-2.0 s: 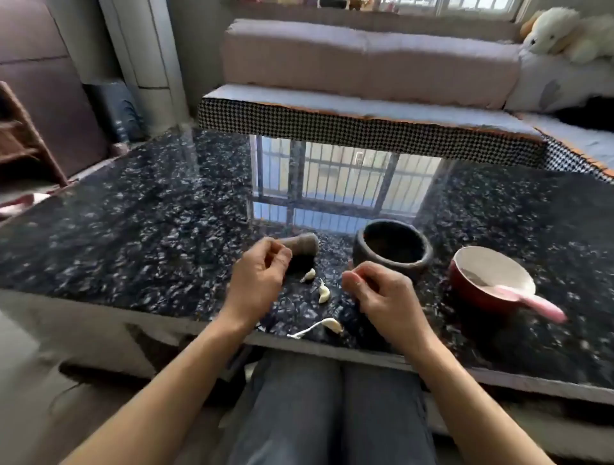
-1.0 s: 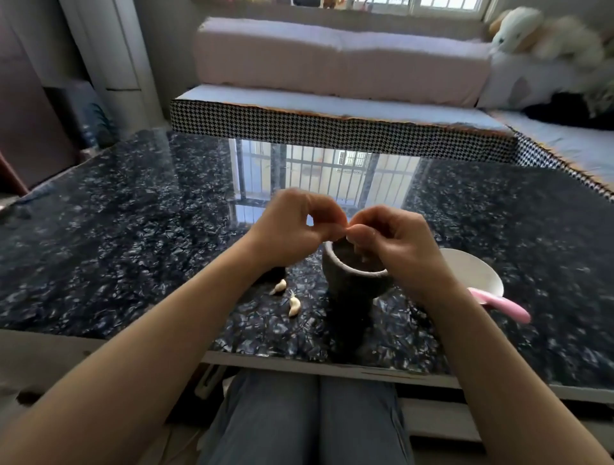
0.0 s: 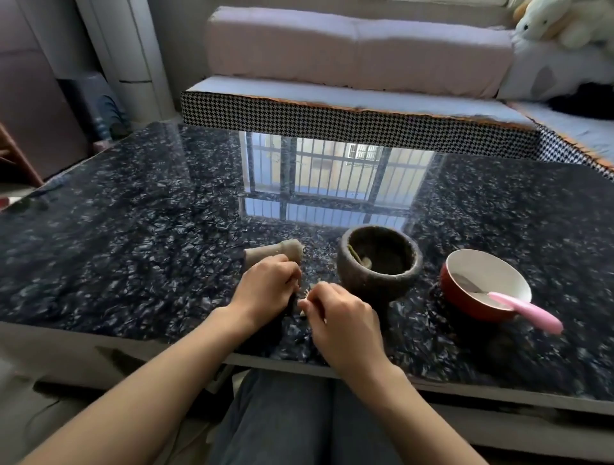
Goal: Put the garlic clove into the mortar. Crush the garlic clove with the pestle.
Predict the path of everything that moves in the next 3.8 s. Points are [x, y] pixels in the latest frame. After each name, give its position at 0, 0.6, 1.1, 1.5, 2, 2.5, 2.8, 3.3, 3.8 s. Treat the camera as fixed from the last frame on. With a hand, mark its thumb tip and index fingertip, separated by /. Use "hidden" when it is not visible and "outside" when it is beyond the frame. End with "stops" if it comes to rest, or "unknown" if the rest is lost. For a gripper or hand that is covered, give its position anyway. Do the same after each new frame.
small garlic clove: [323, 276] [368, 262] hidden hidden hidden hidden hidden hidden hidden
grey stone pestle: [273, 253] [273, 253] [273, 253] [274, 254] [391, 205] [390, 231] [384, 241] [362, 243] [369, 241]
dark stone mortar: [379, 264] [379, 264] [379, 264] [379, 264] [379, 264] [389, 260] [384, 269] [376, 277] [371, 278]
left hand: [298, 279]/[300, 276] [378, 239]/[381, 226] [309, 250]/[311, 229] [264, 261]/[260, 239] [412, 186]/[384, 121] [407, 291]/[370, 196] [395, 303]/[366, 200] [403, 292]/[376, 226] [403, 294]/[385, 238]
right hand: [300, 298]/[311, 304] [312, 310]/[306, 303] [384, 233]/[381, 222] [366, 227]/[364, 221] [375, 204]/[382, 153] [381, 221]/[380, 193] [366, 212]/[364, 211] [342, 217]/[344, 213] [340, 227]/[360, 222]

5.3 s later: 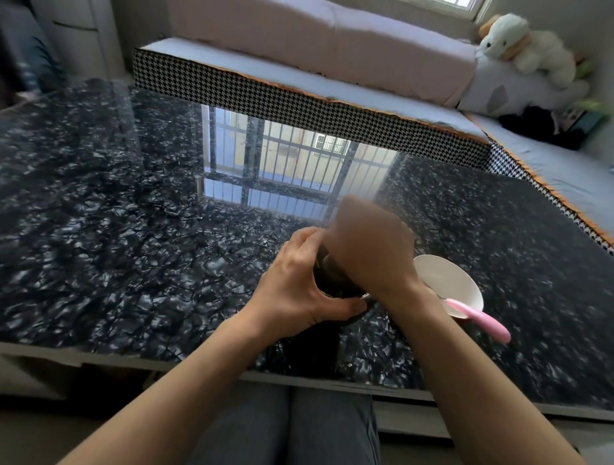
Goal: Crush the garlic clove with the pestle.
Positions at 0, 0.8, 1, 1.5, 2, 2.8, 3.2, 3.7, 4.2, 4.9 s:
grey stone pestle: [333, 264] [340, 256] [330, 272] [340, 253] [341, 249] [331, 268] [335, 270] [352, 246] [334, 272] [333, 271]
left hand: [369, 306]/[341, 233] [369, 306]/[335, 229] [369, 306]/[345, 235] [372, 307]/[337, 230] [363, 317]/[323, 220] [361, 315]/[338, 232] [361, 314]/[337, 231] [363, 315]/[329, 228] [361, 315]/[340, 235] [365, 319]/[338, 231]
right hand: [329, 225]/[340, 228] [342, 214]/[352, 218] [324, 231]/[334, 233] [345, 208]/[354, 212] [343, 206]/[351, 210] [317, 233]/[328, 235] [321, 232]/[332, 234] [342, 205]/[350, 210] [321, 235]/[334, 240] [325, 223]/[335, 226]

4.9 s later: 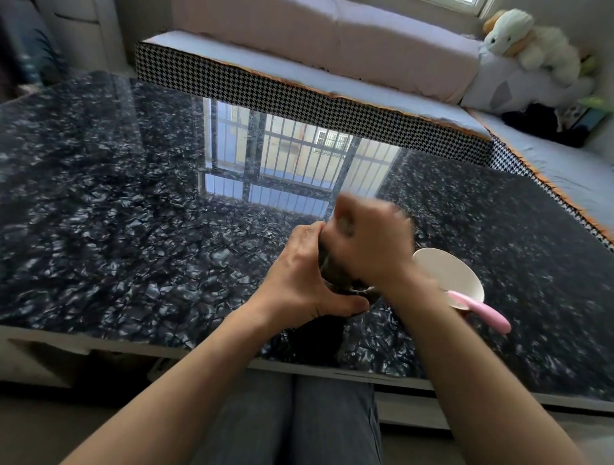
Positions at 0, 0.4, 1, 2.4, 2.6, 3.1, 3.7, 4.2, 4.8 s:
grey stone pestle: [339, 261] [338, 256] [346, 234] [344, 255] [337, 267] [339, 263] [352, 256] [343, 264] [353, 261]
right hand: [331, 213]/[341, 216] [337, 203]/[345, 206] [346, 188]/[354, 193] [342, 204]/[353, 210] [335, 216]/[344, 219] [328, 220]/[337, 223] [338, 208]/[349, 213] [332, 221]/[344, 224] [343, 213]/[356, 216]

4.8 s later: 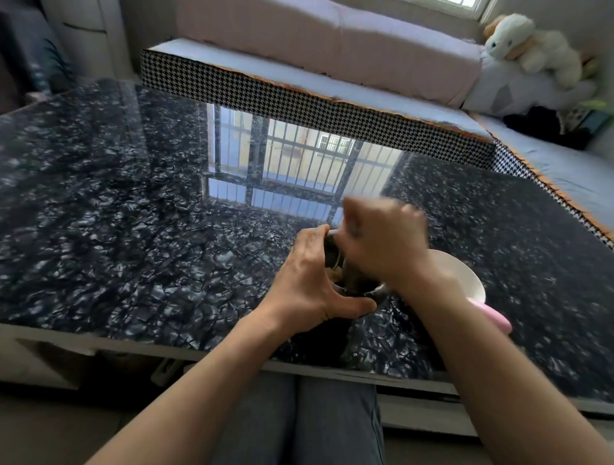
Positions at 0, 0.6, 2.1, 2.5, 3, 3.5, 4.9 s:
grey stone pestle: [354, 262] [358, 243] [348, 262] [349, 262] [358, 251] [365, 233] [362, 260]
left hand: [375, 305]/[339, 223] [377, 306]/[336, 222] [378, 308]/[345, 226] [379, 308]/[343, 226] [378, 307]/[335, 222] [378, 306]/[334, 221] [380, 330]/[328, 231]
right hand: [345, 215]/[357, 218] [353, 196]/[362, 202] [340, 224]/[351, 228] [337, 224]/[349, 227] [356, 207]/[366, 210] [359, 195]/[367, 202] [363, 212]/[372, 218]

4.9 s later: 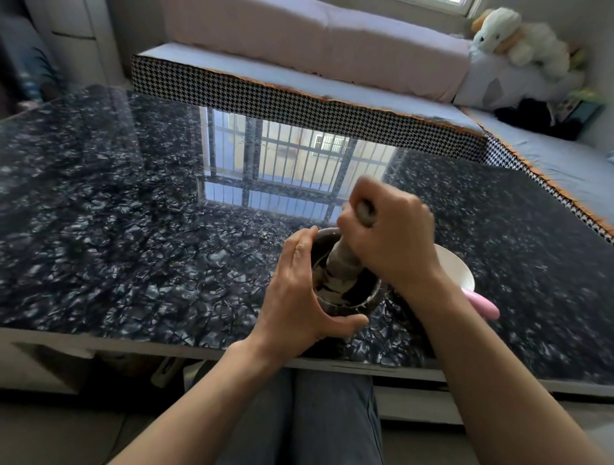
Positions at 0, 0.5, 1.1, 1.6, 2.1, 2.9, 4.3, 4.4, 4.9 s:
grey stone pestle: [349, 251] [332, 274] [346, 258] [347, 254] [338, 266] [338, 263] [343, 257] [341, 260] [359, 234]
left hand: [369, 319]/[317, 225] [370, 316]/[316, 226] [369, 324]/[319, 231] [370, 323]/[318, 228] [377, 299]/[331, 221] [371, 298]/[338, 225] [374, 299]/[333, 221] [371, 298]/[335, 220] [372, 301]/[318, 209]
right hand: [348, 204]/[357, 210] [333, 225]/[343, 231] [343, 206]/[353, 213] [348, 211]/[357, 217] [325, 224]/[336, 227] [326, 225]/[336, 226] [339, 208]/[347, 214] [328, 224]/[339, 227] [358, 189]/[365, 196]

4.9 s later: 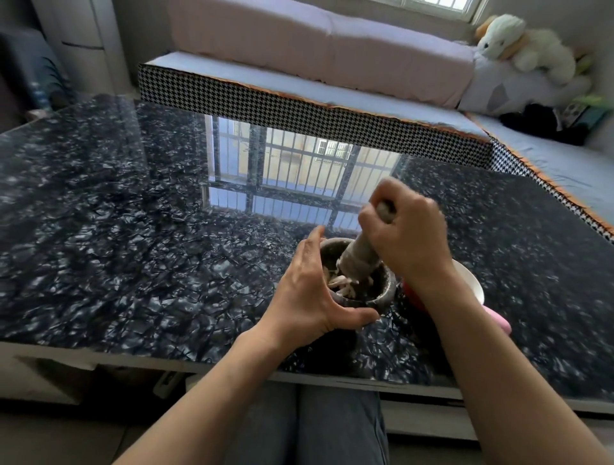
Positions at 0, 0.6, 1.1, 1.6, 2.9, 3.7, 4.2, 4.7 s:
grey stone pestle: [366, 247] [342, 268] [349, 266] [358, 245] [348, 268] [350, 266] [359, 247] [356, 275]
right hand: [364, 201]/[371, 208] [336, 220]/[346, 225] [339, 223]/[348, 228] [352, 199]/[360, 205] [335, 226]/[346, 231] [339, 219]/[348, 224] [349, 207]/[358, 211] [333, 234]/[345, 237]

